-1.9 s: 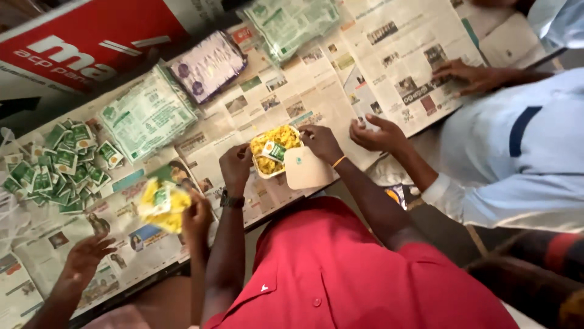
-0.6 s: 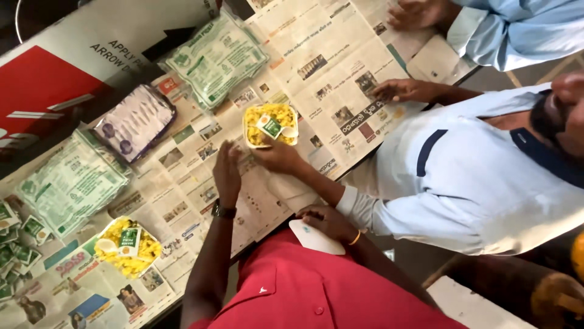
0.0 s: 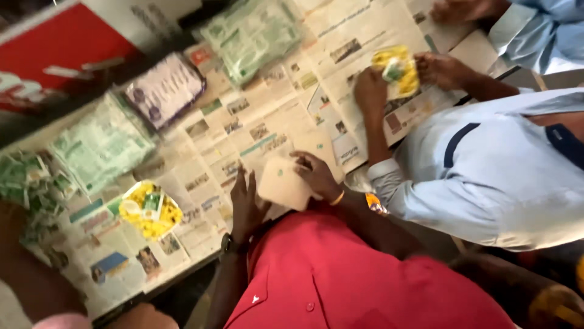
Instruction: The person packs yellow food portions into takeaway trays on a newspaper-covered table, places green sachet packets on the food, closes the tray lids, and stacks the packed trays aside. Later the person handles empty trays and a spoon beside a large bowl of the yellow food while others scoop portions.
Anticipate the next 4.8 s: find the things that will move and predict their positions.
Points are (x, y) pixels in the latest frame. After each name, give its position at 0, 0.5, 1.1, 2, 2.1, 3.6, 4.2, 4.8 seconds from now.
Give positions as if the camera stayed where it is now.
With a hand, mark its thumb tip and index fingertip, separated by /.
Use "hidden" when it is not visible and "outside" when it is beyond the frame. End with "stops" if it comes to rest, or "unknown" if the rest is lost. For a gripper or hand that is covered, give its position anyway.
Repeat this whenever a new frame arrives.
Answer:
foil tray of yellow rice: (151, 209) (151, 209) (167, 205) (233, 158) (240, 153) (278, 121) (308, 107) (325, 106)
foil tray of yellow rice: hidden hidden hidden hidden hidden (199, 174) (217, 158) (268, 117)
cardboard tray lid: (286, 183) (219, 242) (241, 242) (341, 221) (350, 250) (243, 137) (469, 112) (469, 112)
left hand: (268, 195)/(253, 182) (226, 249)/(211, 243) (149, 234)/(153, 222) (206, 180)/(211, 164) (218, 179)/(220, 162) (239, 234)/(237, 228) (200, 177)/(202, 160) (251, 134)/(250, 128)
right hand: (297, 166)/(294, 155) (269, 197)/(266, 194) (277, 207)/(272, 201) (344, 193)/(343, 189) (341, 218)/(340, 214) (264, 148)/(263, 123) (272, 135)/(282, 108) (331, 195)/(331, 184)

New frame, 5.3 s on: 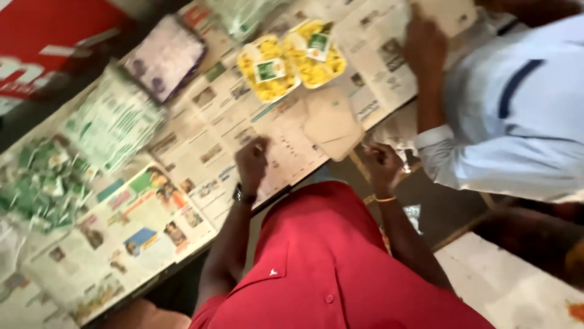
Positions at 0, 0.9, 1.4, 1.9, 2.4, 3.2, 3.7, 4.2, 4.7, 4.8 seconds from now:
foil tray of yellow rice: hidden (230, 112) (230, 112) (230, 112) (226, 113) (212, 126) (182, 170) stops
left hand: (265, 143)/(262, 141) (267, 179)/(251, 170) (273, 224)/(260, 206) (239, 156)/(201, 147) (251, 133)/(193, 126) (236, 150)/(190, 148) (240, 232)/(244, 237) (261, 248)/(259, 246) (261, 260)/(260, 259) (263, 264)/(262, 263)
right hand: (367, 150)/(371, 143) (282, 163)/(248, 172) (286, 219)/(260, 202) (295, 187)/(287, 184) (296, 187)/(291, 180) (293, 191)/(287, 185) (260, 212)/(259, 210) (244, 226)/(235, 226) (245, 222)/(236, 221) (247, 217)/(239, 216)

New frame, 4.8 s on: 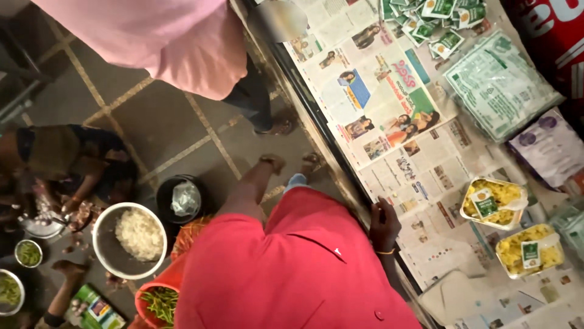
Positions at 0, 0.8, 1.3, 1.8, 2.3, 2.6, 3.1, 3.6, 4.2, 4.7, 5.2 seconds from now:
foil tray of yellow rice: hidden hidden hidden hidden hidden hidden hidden hidden (245, 5) (238, 48) (241, 73)
green sachet: hidden hidden hidden hidden hidden hidden hidden (494, 88) (383, 144) (251, 70) (231, 79)
white plastic spoon: hidden hidden hidden hidden hidden hidden hidden hidden (353, 91) (247, 53) (241, 71)
left hand: (281, 173)/(280, 171) (310, 170)/(314, 163) (279, 169)/(281, 164) (281, 136)/(279, 133) (349, 76)/(346, 73) (336, 104)/(328, 108) (321, 92)/(315, 98) (346, 7)/(336, 3) (321, 93)/(330, 83) (229, 47)/(229, 44) (212, 53)/(222, 55)
right hand: (374, 206)/(379, 199) (368, 200)/(370, 198) (370, 196)/(370, 194) (408, 123)/(412, 110) (379, 91)/(414, 50) (410, 34)/(448, 15) (419, 29)/(430, 14) (477, 89)/(481, 83) (384, 147)/(399, 145) (264, 70)/(263, 61) (266, 81)/(269, 77)

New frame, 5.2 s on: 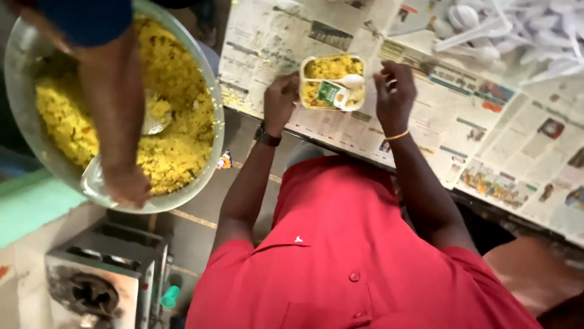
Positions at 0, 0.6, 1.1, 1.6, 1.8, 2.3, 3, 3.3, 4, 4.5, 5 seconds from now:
foil tray of yellow rice: (332, 82) (430, 122) outside outside hidden hidden hidden hidden hidden hidden hidden
green sachet: hidden hidden hidden hidden hidden outside outside (496, 135) (490, 122) (467, 132) (440, 109)
white plastic spoon: hidden hidden hidden hidden hidden hidden (463, 46) (471, 46) (489, 58) (479, 95) (430, 95)
left hand: (296, 78)/(299, 74) (390, 114)/(396, 109) (433, 86)/(439, 74) (438, 126)/(442, 125) (432, 124)/(433, 120) (428, 37)/(428, 35) (452, 56)/(454, 45) (454, 61)/(451, 54) (471, 76)/(462, 76) (452, 119)/(451, 118) (317, 75)/(316, 66)
right hand: (375, 77)/(378, 72) (456, 129)/(461, 125) outside outside (580, 78)/outside (578, 87)/outside outside (514, 134)/(517, 125) (491, 111)/(490, 111) (477, 99)/(471, 99) (428, 101)/(428, 101)

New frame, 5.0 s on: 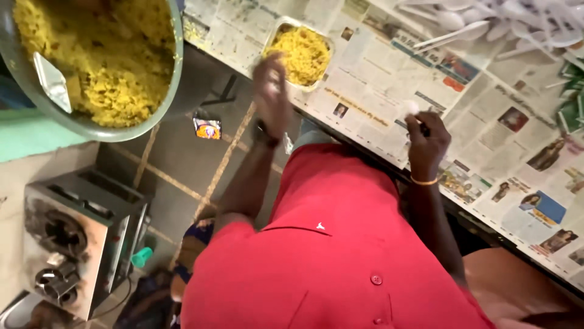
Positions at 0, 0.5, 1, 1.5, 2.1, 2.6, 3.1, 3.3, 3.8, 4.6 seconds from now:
foil tray of yellow rice: (298, 55) (252, 38) (260, 45) (399, 114) outside hidden hidden hidden hidden hidden
green sachet: (423, 128) (356, 99) (291, 70) (291, 70) (291, 70) hidden hidden hidden hidden hidden
green sachet: hidden hidden hidden hidden hidden hidden (557, 79) (444, 97) (418, 92) (410, 112)
white plastic spoon: (412, 111) (282, 43) (292, 52) (292, 52) (292, 52) hidden hidden hidden hidden hidden
left hand: (287, 70)/(288, 61) (251, 45)/(263, 40) (263, 61)/(273, 52) (362, 108)/(371, 105) (434, 125)/(436, 124) (356, 80)/(361, 72) (354, 101)/(355, 94) (340, 96)/(344, 86) (330, 100)/(332, 88) (385, 61)/(394, 54)
right hand: (408, 118)/(409, 117) (284, 50)/(294, 36) (311, 49)/(317, 29) (415, 155)/(430, 147) (492, 178)/(504, 181) (566, 74)/outside (546, 73)/(554, 89) (434, 95)/(440, 93) (415, 89)/(411, 87) (418, 111)/(420, 106)

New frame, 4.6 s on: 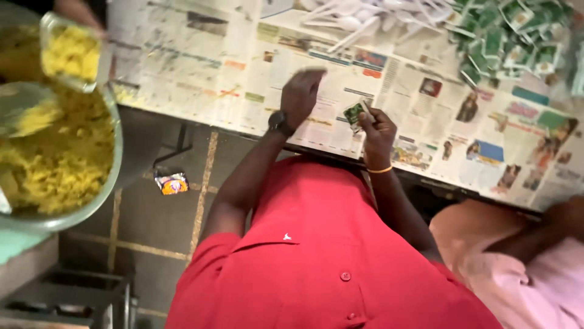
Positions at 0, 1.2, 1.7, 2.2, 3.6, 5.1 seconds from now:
foil tray of yellow rice: (71, 52) (71, 52) (71, 52) (71, 52) (379, 56) (540, 177)
foil tray of yellow rice: hidden hidden hidden hidden (107, 35) (284, 59)
green sachet: (357, 114) (388, 108) (387, 84) (304, 56) (328, 76) hidden
white plastic spoon: hidden outside (370, 7) (226, 36) (357, 64) hidden
left hand: (318, 80)/(324, 72) (357, 15)/(355, 8) (360, 33)/(359, 25) (229, 50)/(227, 44) (308, 66)/(313, 65) (247, 46)/(256, 49)
right hand: (362, 115)/(363, 110) (394, 106)/(406, 96) (398, 63)/(386, 66) (310, 47)/(307, 32) (363, 106)/(369, 97) (429, 68)/(421, 65)

